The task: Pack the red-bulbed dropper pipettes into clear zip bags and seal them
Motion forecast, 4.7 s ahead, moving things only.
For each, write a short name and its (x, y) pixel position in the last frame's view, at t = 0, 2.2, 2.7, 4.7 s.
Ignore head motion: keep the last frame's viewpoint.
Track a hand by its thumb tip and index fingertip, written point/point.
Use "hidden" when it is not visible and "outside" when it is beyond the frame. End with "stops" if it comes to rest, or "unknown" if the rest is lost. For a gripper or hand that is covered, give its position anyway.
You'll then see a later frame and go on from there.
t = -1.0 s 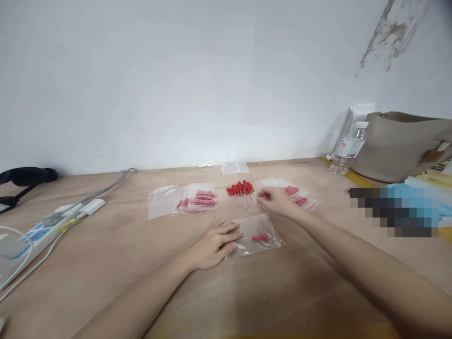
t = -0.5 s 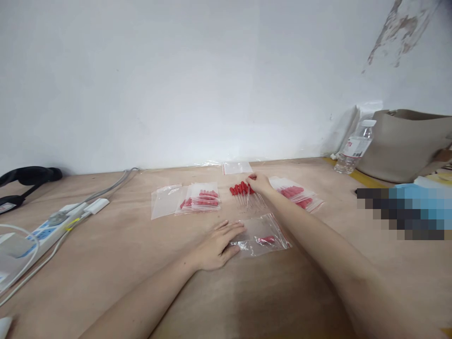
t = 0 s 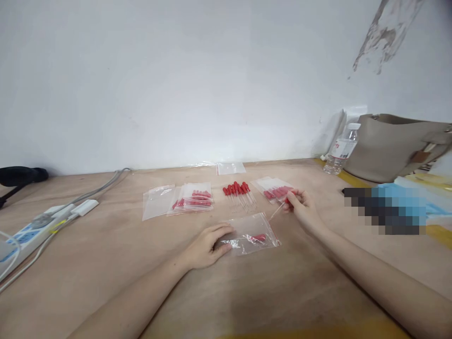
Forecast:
red-bulbed dropper: (283, 203) (250, 234) (250, 234) hidden
red-bulbed dropper: hidden (253, 186) (283, 207) hidden
right hand: (288, 191)/(291, 194) (251, 189)/(251, 178) (277, 207)/(287, 196) unknown

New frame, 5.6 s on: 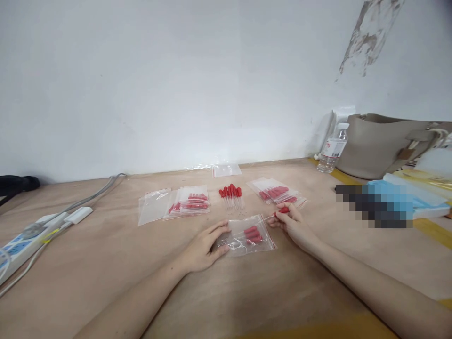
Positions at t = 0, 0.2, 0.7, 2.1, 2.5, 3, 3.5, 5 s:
red-bulbed dropper: (278, 214) (278, 215) (261, 228) hidden hidden hidden hidden hidden
red-bulbed dropper: hidden hidden hidden (245, 189) (289, 203) (277, 212) (274, 213) (247, 226)
right hand: (277, 211)/(281, 207) (280, 213)/(280, 209) (266, 229)/(265, 226) (243, 189)/(242, 191) (287, 200)/(295, 191) (284, 205)/(287, 203) (281, 206)/(286, 205) (257, 215)/(259, 219)

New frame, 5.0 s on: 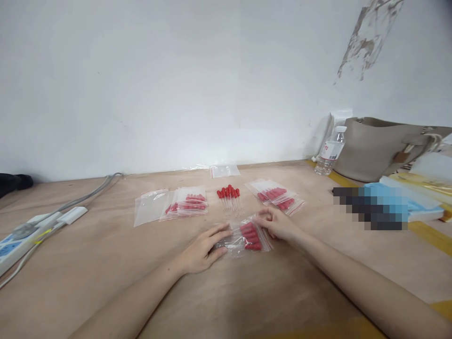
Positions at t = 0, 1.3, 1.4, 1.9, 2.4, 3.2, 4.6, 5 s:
clear zip bag: (243, 236) (284, 197) stops
clear zip bag: (150, 207) (150, 203) (150, 203) (225, 205) (246, 246) (246, 244) stops
red-bulbed dropper: hidden hidden hidden hidden (243, 193) (266, 224) (247, 243) (247, 243)
left hand: (225, 249)/(235, 234) (158, 209)/(159, 207) (156, 208)/(158, 208) (206, 216)/(217, 209) (231, 262)/(240, 243) (231, 260)/(237, 232) (230, 255)/(239, 242) (229, 256)/(239, 242)
right hand: (254, 217)/(256, 220) (301, 198)/(303, 203) (302, 196)/(308, 207) (249, 203)/(248, 205) (240, 196)/(240, 190) (271, 225)/(277, 219) (248, 200)/(248, 202) (235, 193)/(237, 195)

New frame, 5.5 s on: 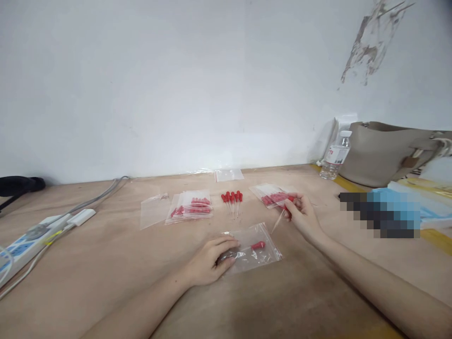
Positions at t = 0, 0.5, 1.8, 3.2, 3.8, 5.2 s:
red-bulbed dropper: (285, 209) (269, 234) (253, 247) hidden hidden hidden
red-bulbed dropper: hidden hidden (239, 201) (262, 235) (252, 242) hidden
red-bulbed dropper: hidden hidden (246, 194) (253, 203) (253, 203) (268, 227)
left hand: (234, 260)/(243, 246) (234, 261)/(242, 238) (236, 264)/(245, 245) (235, 262)/(241, 236) (236, 263)/(243, 242) (235, 263)/(242, 237)
right hand: (284, 200)/(287, 196) (274, 232)/(275, 229) (238, 194)/(241, 190) (271, 233)/(273, 232) (264, 208)/(263, 209) (275, 219)/(281, 219)

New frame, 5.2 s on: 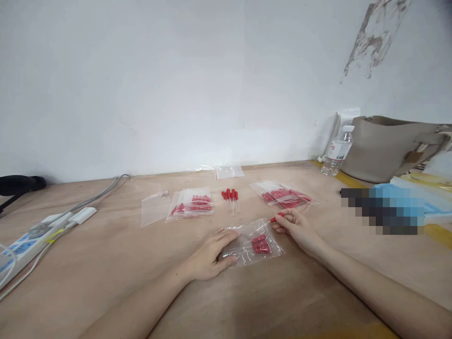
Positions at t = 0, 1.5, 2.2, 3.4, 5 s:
clear zip bag: (253, 243) (250, 241) (251, 242) (250, 241) (263, 204)
red-bulbed dropper: hidden (237, 189) (280, 210) (256, 228) hidden
left hand: (236, 259)/(243, 233) (236, 260)/(245, 242) (237, 259)/(244, 237) (237, 259)/(243, 234) (217, 224)/(217, 208)
right hand: (276, 216)/(282, 215) (230, 189)/(234, 188) (284, 205)/(289, 204) (263, 225)/(256, 221) (278, 196)/(280, 200)

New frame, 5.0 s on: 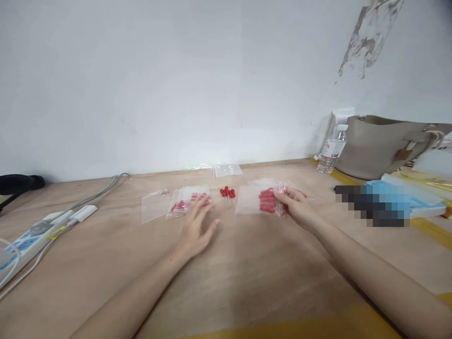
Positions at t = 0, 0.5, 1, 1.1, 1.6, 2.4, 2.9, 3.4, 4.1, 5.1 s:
clear zip bag: (155, 206) (155, 203) (148, 194) (148, 188) (241, 250) (245, 244) (238, 236) (237, 239) (242, 235) (239, 231)
red-bulbed dropper: hidden hidden hidden hidden (238, 193) (271, 210) (255, 225) (251, 232) (247, 236) (239, 240)
left hand: (216, 220)/(216, 204) (167, 205)/(159, 201) (150, 197)/(152, 202) (148, 190)/(149, 191) (231, 268)/(241, 240) (244, 270)/(251, 241) (236, 250)/(243, 231) (234, 249)/(242, 235) (233, 249)/(242, 236) (228, 243)/(225, 240)
right hand: (275, 193)/(276, 197) (260, 187)/(265, 188) (242, 203)/(241, 202) (236, 202)/(237, 198) (237, 199)/(236, 196) (264, 212)/(274, 196) (261, 221)/(262, 218) (257, 234)/(255, 231) (254, 224)/(263, 237) (233, 203)/(232, 199)

